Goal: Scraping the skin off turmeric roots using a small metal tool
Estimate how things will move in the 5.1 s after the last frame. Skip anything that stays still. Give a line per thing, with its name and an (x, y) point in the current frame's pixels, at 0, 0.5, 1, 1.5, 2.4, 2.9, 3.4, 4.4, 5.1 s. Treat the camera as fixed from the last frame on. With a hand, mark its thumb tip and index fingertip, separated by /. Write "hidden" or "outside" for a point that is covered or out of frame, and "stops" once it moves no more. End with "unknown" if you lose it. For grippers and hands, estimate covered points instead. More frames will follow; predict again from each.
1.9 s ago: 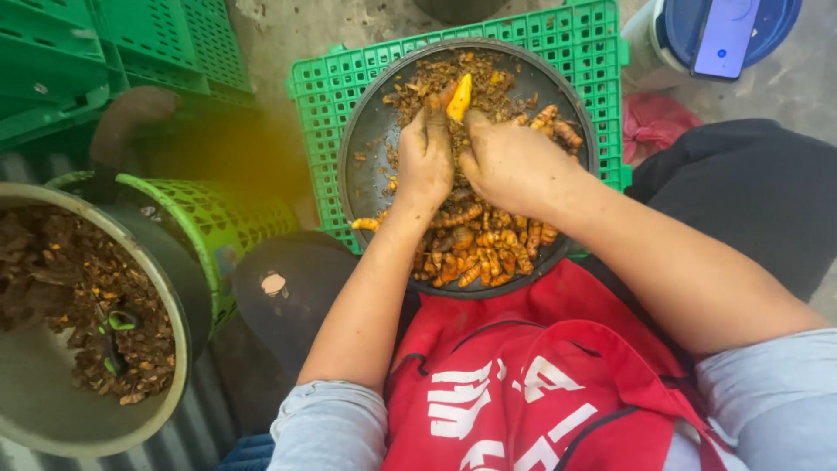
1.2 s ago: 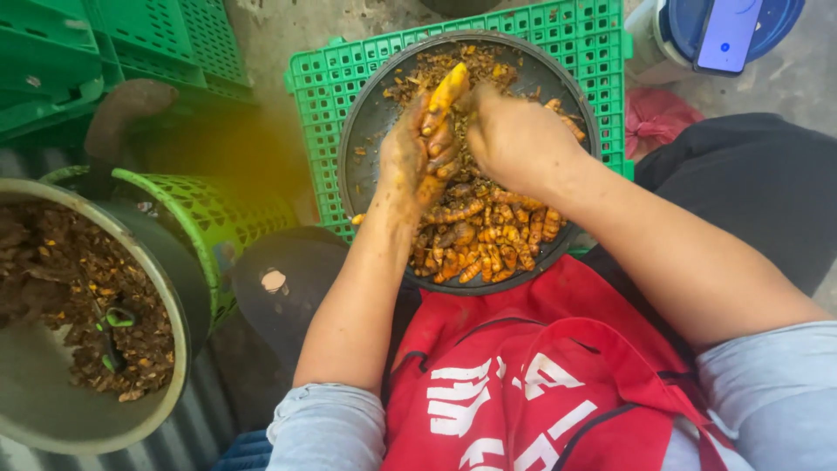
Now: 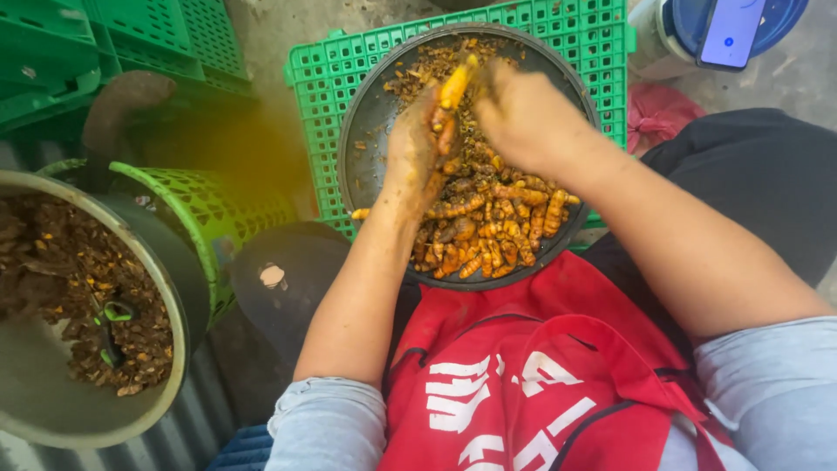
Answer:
partly peeled turmeric root: (454, 89) (449, 88) (445, 86) (432, 81) (433, 84) (435, 96) (420, 105) (430, 113) (440, 124)
small wooden-handled knife: hidden hidden hidden hidden hidden (463, 131) (588, 143) (583, 141) (596, 127)
left hand: (433, 87)/(452, 110) (431, 86)/(465, 88) (429, 85)/(445, 102) (413, 80)/(416, 118) (432, 90)/(453, 87) (423, 76)/(459, 82) (399, 66)/(448, 68) (425, 78)/(457, 85) (450, 93)/(482, 90)
right hand: (483, 100)/(485, 93) (461, 128)/(468, 117) (479, 90)/(489, 84) (464, 126)/(469, 116) (442, 138)/(472, 76) (447, 151)/(477, 143) (448, 165)/(471, 125) (444, 148)/(473, 150) (455, 155)/(471, 138)

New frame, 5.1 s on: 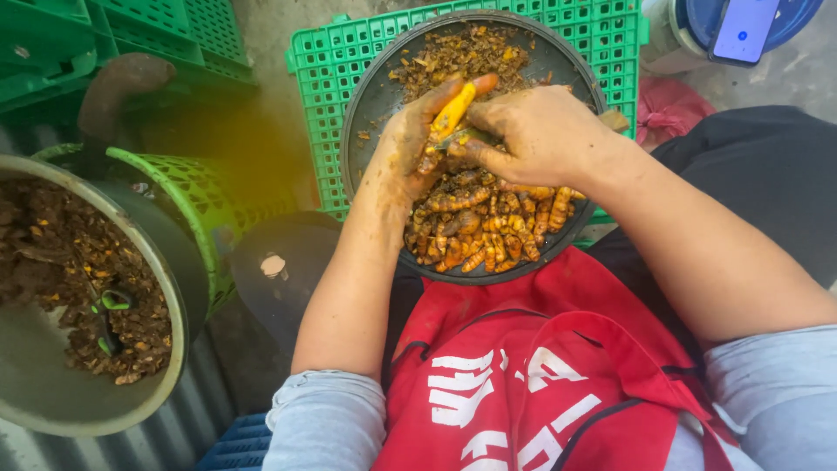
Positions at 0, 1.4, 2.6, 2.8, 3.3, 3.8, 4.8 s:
partly peeled turmeric root: (450, 115) (454, 98) (439, 103) (437, 108) (449, 114) stops
small wooden-handled knife: (611, 122) hidden hidden hidden (462, 102) (605, 139) (613, 137)
left hand: (462, 83)/(493, 81) (446, 68)/(480, 68) (412, 68)/(427, 86) (409, 67)/(423, 87) (420, 67)/(427, 82) (415, 61)/(432, 76) (430, 63)/(421, 90)
right hand: (464, 148)/(481, 130) (457, 134)/(480, 124) (465, 143)/(481, 125) (456, 145)/(475, 130) (456, 161)/(481, 126) (442, 172)/(484, 116) (456, 168)/(482, 129)

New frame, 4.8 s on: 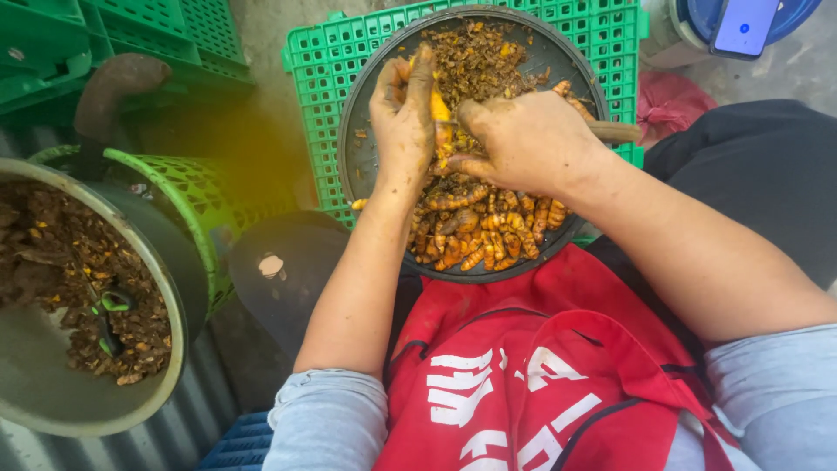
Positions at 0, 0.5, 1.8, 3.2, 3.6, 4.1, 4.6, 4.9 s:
small wooden-handled knife: (611, 131) (604, 127) (590, 118) (595, 135) (592, 129) (588, 122) (592, 116) (596, 127)
left hand: (425, 58)/(416, 85) (413, 55)/(426, 82) (407, 55)/(428, 90) (414, 58)/(447, 74) (412, 58)/(453, 73) (408, 52)/(436, 75) (435, 57)/(425, 76) (427, 60)/(435, 64)
right hand: (453, 163)/(479, 124) (446, 168)/(485, 123) (443, 162)/(471, 137) (456, 151)/(481, 119) (439, 152)/(474, 122) (443, 148)/(479, 135) (452, 160)/(479, 139) (446, 154)/(482, 133)

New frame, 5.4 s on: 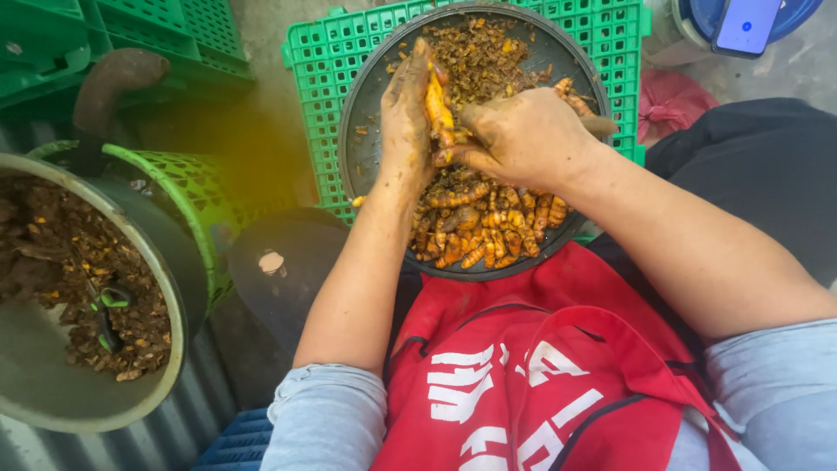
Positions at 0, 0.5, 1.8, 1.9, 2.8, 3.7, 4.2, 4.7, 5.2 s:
small wooden-handled knife: (598, 126) (605, 126) (603, 136) (608, 127) (597, 133) (597, 132) (579, 147) (578, 125) (595, 134)
left hand: (424, 51)/(435, 77) (417, 52)/(436, 73) (430, 45)/(443, 96) (428, 45)/(440, 95) (413, 47)/(434, 91) (437, 55)/(448, 101) (447, 57)/(456, 106) (417, 46)/(439, 87) (430, 46)/(441, 97)
right hand: (455, 154)/(482, 130) (455, 150)/(489, 131) (449, 160)/(475, 113) (452, 163)/(483, 134) (452, 155)/(481, 136) (455, 166)/(476, 137) (449, 172)/(471, 136) (453, 184)/(480, 152) (453, 176)/(487, 121)

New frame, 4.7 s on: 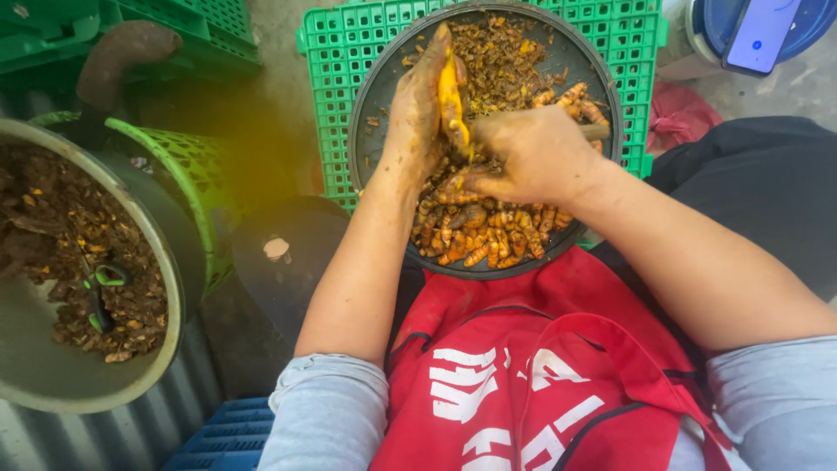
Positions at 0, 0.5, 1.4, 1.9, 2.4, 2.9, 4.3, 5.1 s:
partly peeled turmeric root: (451, 105) (465, 111) (464, 124) (468, 89) (462, 119) (461, 120) (449, 112) (449, 112)
small wooden-handled knife: (592, 131) (609, 140) (631, 111) (515, 96) (629, 119) (622, 127) (605, 120) (615, 115)
left hand: (442, 40)/(459, 83) (455, 41)/(460, 93) (467, 56)/(480, 76) (439, 39)/(464, 74) (465, 48)/(471, 50) (464, 51)/(461, 57) (432, 56)/(448, 97) (428, 49)/(446, 90)
right hand: (464, 182)/(492, 152) (465, 174)/(502, 121) (476, 187)/(512, 140) (511, 102)/(521, 101) (471, 168)/(499, 132) (462, 169)/(504, 136) (466, 158)/(497, 124) (458, 170)/(499, 126)

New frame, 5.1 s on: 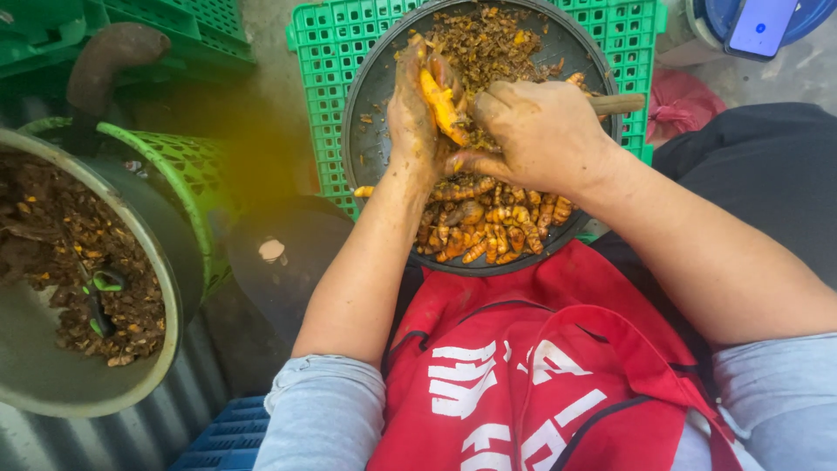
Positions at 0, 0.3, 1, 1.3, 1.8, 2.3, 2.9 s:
partly peeled turmeric root: (442, 106) (440, 104) (443, 101) (440, 103) (439, 106) (455, 122) (446, 116)
left hand: (418, 41)/(438, 84) (412, 43)/(433, 77) (417, 40)/(444, 66) (418, 40)/(439, 71) (421, 42)/(443, 74) (464, 53)/(466, 87) (441, 53)/(456, 83)
right hand: (453, 165)/(494, 119) (461, 152)/(490, 131) (466, 152)/(492, 135) (460, 160)/(497, 117) (471, 150)/(504, 126) (465, 157)/(489, 144) (459, 163)/(491, 147)

